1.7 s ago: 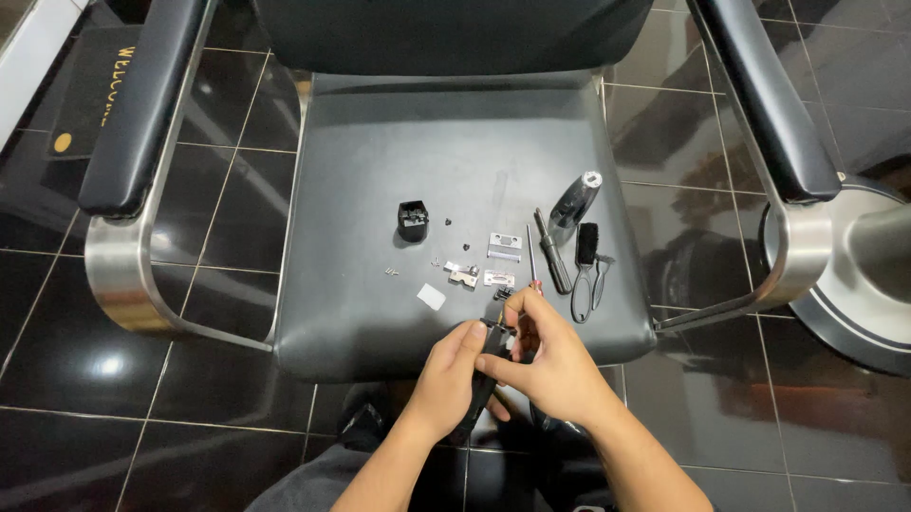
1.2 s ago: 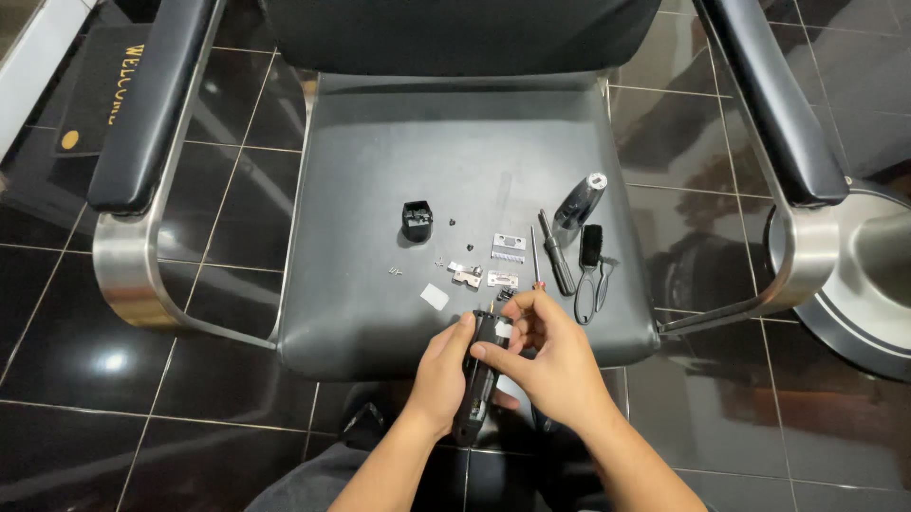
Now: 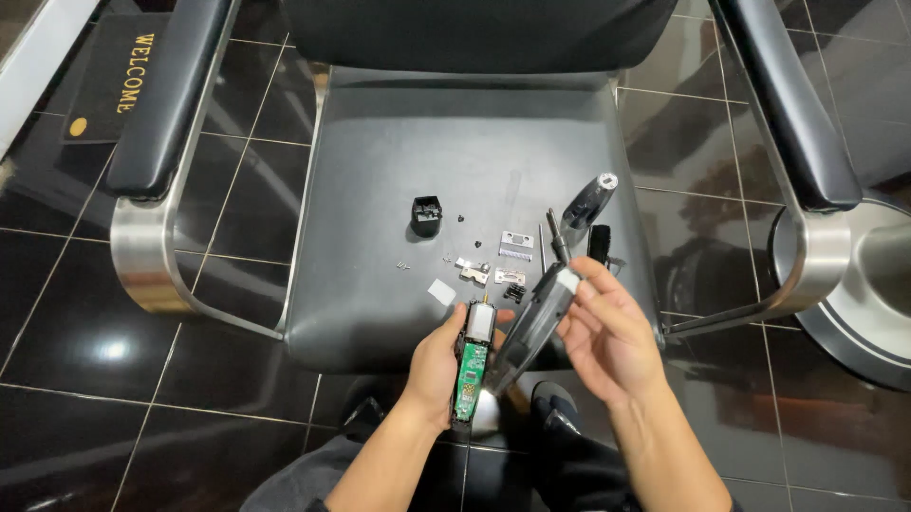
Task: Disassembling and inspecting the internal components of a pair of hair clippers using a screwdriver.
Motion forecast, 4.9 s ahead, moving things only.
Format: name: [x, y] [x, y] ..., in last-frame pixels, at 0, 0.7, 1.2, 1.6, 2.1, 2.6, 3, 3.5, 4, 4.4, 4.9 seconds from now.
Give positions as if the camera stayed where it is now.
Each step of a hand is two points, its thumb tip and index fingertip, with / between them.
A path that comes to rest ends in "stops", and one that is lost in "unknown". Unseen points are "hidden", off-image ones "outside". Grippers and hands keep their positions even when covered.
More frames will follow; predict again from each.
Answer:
hair clipper body with motor and circuit board: [471, 363] [469, 363] [476, 368] [477, 371] [478, 370] [486, 378] [454, 367] [354, 361] [348, 359] [351, 358] [407, 376]
black clipper housing cover: [532, 327] [549, 328] [534, 338] [529, 338] [530, 341] [586, 328] [541, 276] [385, 275] [376, 250] [371, 260] [372, 265]
left hand: [459, 303]/[509, 315] [455, 300]/[512, 311] [461, 306]/[515, 315] [464, 305]/[520, 317] [458, 305]/[522, 311] [463, 312]/[524, 320] [406, 300]/[487, 304] [293, 305]/[378, 295] [291, 305]/[369, 294] [300, 309]/[368, 296] [368, 324]/[425, 316]
right hand: [585, 285]/[571, 267] [591, 281]/[575, 255] [571, 290]/[554, 264] [562, 287]/[545, 273] [560, 290]/[551, 277] [645, 294]/[630, 266] [595, 293]/[614, 253] [410, 326]/[397, 304] [395, 306]/[383, 282] [395, 307]/[384, 282] [512, 310]/[518, 298]

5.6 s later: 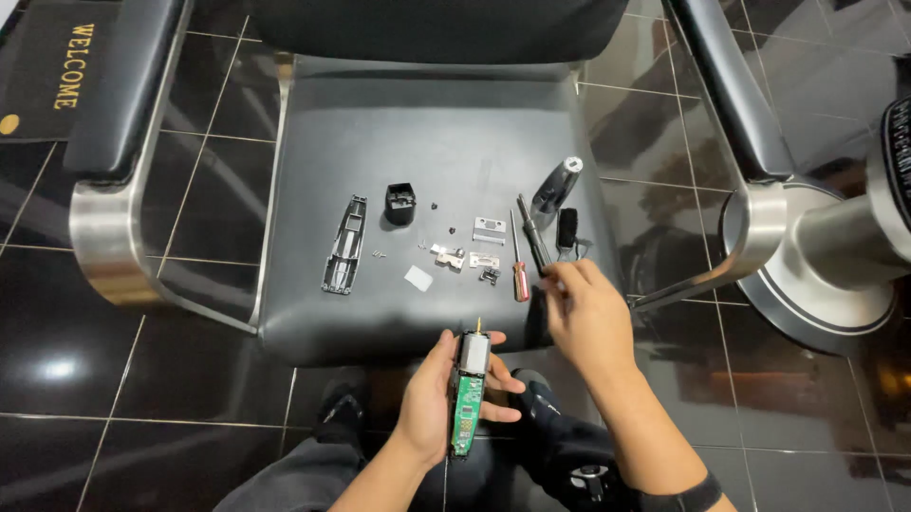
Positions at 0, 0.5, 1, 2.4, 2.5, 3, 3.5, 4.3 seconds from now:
hair clipper body with motor and circuit board: [468, 394] [459, 392] [469, 401] [462, 398] [463, 397] [465, 378] [467, 373] [464, 369]
small thin black cleaning brush: [582, 253] [582, 253] [579, 270] [537, 334] [535, 342] [508, 356] [500, 348] [491, 357]
left hand: [444, 331]/[502, 337] [431, 328]/[493, 333] [444, 339]/[505, 342] [459, 372]/[495, 350] [459, 371]/[497, 351] [465, 377]/[489, 343] [470, 372]/[484, 339] [470, 366]/[482, 332]
right hand: [547, 286]/[547, 273] [576, 274]/[590, 276] [580, 273]/[594, 275] [578, 330]/[567, 324] [570, 343]/[558, 335] [551, 368]/[537, 362] [530, 356]/[515, 344] [529, 369]/[518, 362]

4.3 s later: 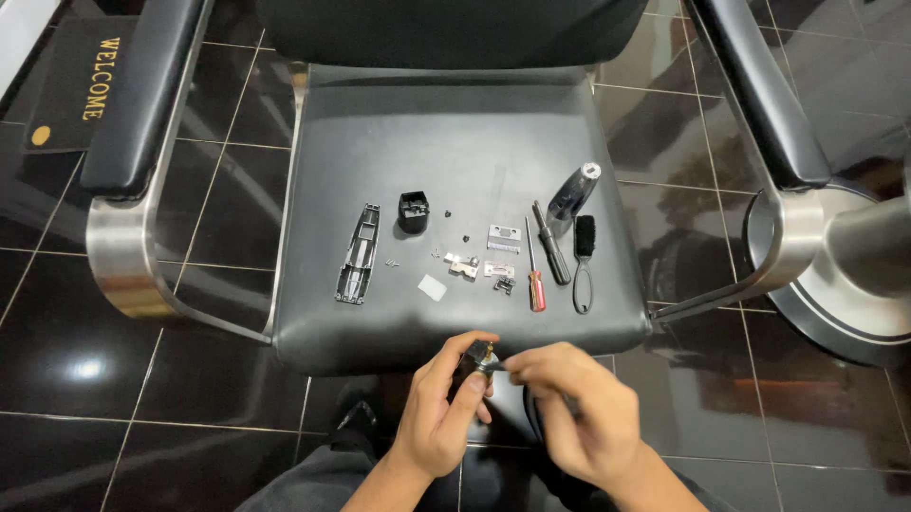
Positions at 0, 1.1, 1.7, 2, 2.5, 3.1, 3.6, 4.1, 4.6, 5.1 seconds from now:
hair clipper body with motor and circuit board: [475, 375] [466, 398] [461, 400] [470, 429] [466, 410] [458, 398] [456, 396] [459, 395] [454, 393] [450, 394]
small thin black cleaning brush: [501, 367] [498, 347] [491, 357] [501, 386] [502, 371] [508, 357] [511, 351] [509, 353] [496, 359] [554, 340]
left hand: [482, 373]/[494, 339] [454, 353]/[498, 340] [449, 354]/[493, 337] [458, 386]/[501, 373] [455, 367]/[499, 352] [436, 342]/[494, 334] [431, 334]/[487, 336] [431, 337]/[488, 332] [426, 332]/[481, 327] [424, 330]/[487, 330]
right hand: [542, 376]/[530, 370] [523, 357]/[519, 348] [518, 367]/[513, 359] [528, 401]/[523, 391] [524, 380]/[518, 369] [530, 359]/[523, 350] [528, 347]/[517, 336] [522, 348]/[509, 341] [507, 354]/[495, 349] [581, 334]/[570, 325]

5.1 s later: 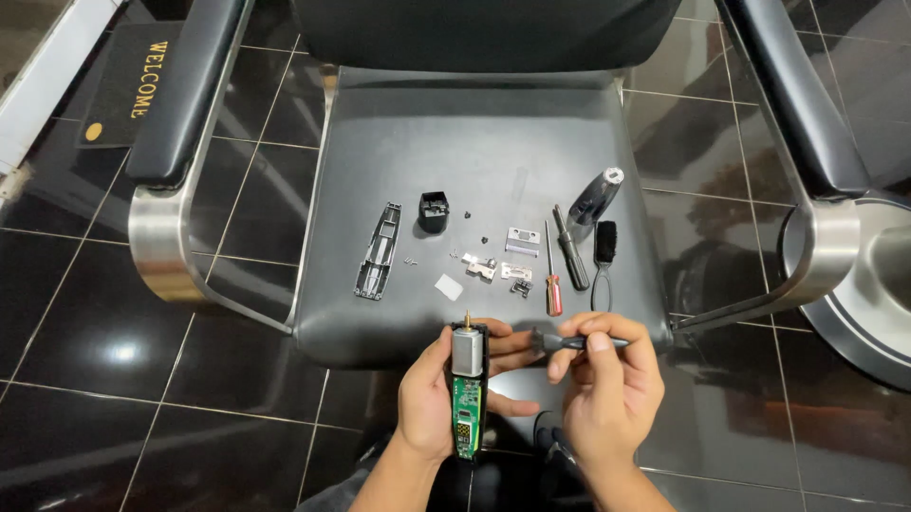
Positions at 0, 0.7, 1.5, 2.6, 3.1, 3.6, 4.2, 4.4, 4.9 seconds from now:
hair clipper body with motor and circuit board: [467, 390] [473, 386] [472, 385] [480, 379] [482, 369] stops
small thin black cleaning brush: [572, 341] [504, 361] [507, 321] [528, 350] [499, 361] [519, 359] [502, 361] [496, 368] [502, 361]
left hand: [444, 326]/[505, 329] [445, 323]/[497, 315] [446, 324]/[494, 317] [452, 320]/[493, 309] [452, 319]/[479, 303] stops
right hand: [600, 337]/[588, 327] [522, 362]/[516, 352] [536, 339]/[523, 328] [540, 351]/[552, 333] [507, 360]/[510, 351] [533, 352]/[540, 350] [513, 356]/[515, 349] [504, 364]/[508, 362] [514, 354]/[518, 349]

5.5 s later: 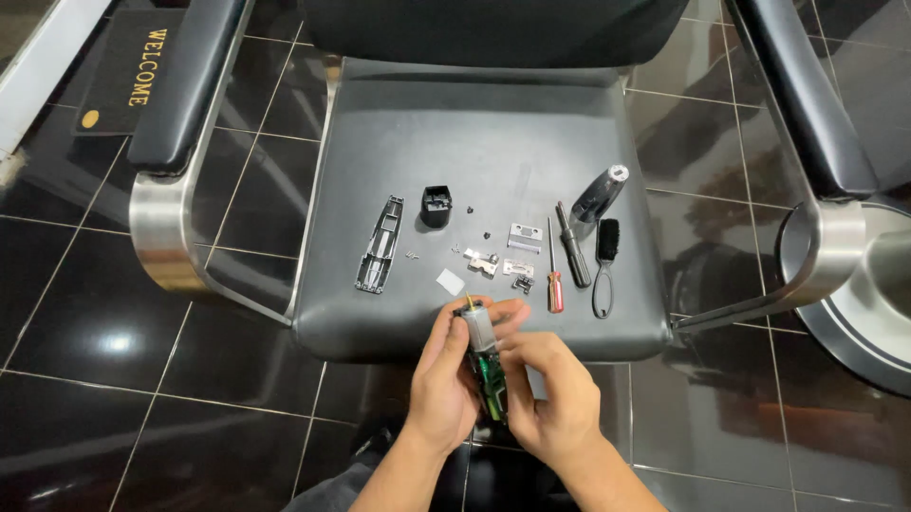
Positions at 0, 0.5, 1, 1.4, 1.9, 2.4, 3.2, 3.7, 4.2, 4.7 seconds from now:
hair clipper body with motor and circuit board: [487, 364] [481, 367] [478, 372] [488, 377] [492, 373] [492, 368] [486, 368] [480, 363] [474, 356] [472, 353]
small thin black cleaning brush: [500, 356] [511, 351] [546, 336] [519, 328] [531, 336] [499, 341] [494, 349] [496, 356] [480, 378] [477, 376]
left hand: [454, 315]/[487, 302] [443, 312]/[480, 300] [442, 315]/[486, 305] [454, 319]/[496, 307] [465, 318]/[494, 304] [456, 318]/[493, 297] [454, 315]/[491, 293] [443, 309]/[481, 287] [432, 307]/[473, 284] [428, 305]/[469, 281]
right hand: [512, 355]/[513, 350] [526, 353]/[527, 348] [565, 341]/[582, 334] [538, 343]/[544, 335] [552, 341]/[571, 332] [510, 346]/[523, 338] [499, 353]/[502, 342] [507, 357]/[506, 351] [485, 381]/[489, 373] [485, 382]/[489, 374]

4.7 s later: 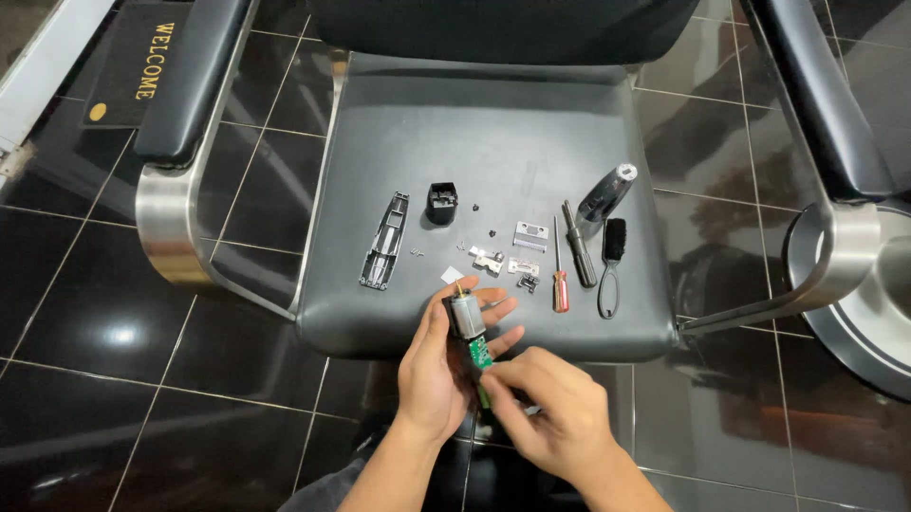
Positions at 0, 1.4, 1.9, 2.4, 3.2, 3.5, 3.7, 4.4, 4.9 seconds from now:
small thin black cleaning brush: [481, 374] [548, 344] [549, 344] [548, 343] [548, 342] [546, 344] [546, 342] [539, 339] [512, 358]
left hand: [432, 302]/[474, 278] [449, 308]/[474, 272] [451, 310]/[479, 274] [442, 305]/[489, 291] [451, 328]/[495, 290] [450, 328]/[495, 290] [451, 330]/[497, 290] [459, 320]/[486, 283] [458, 314]/[467, 271]
right hand: [488, 380]/[493, 373] [550, 339]/[552, 331] [548, 339]/[552, 332] [549, 339]/[554, 333] [550, 339]/[554, 331] [548, 338]/[551, 332] [547, 338]/[552, 334] [538, 342]/[541, 327] [507, 359]/[509, 347]

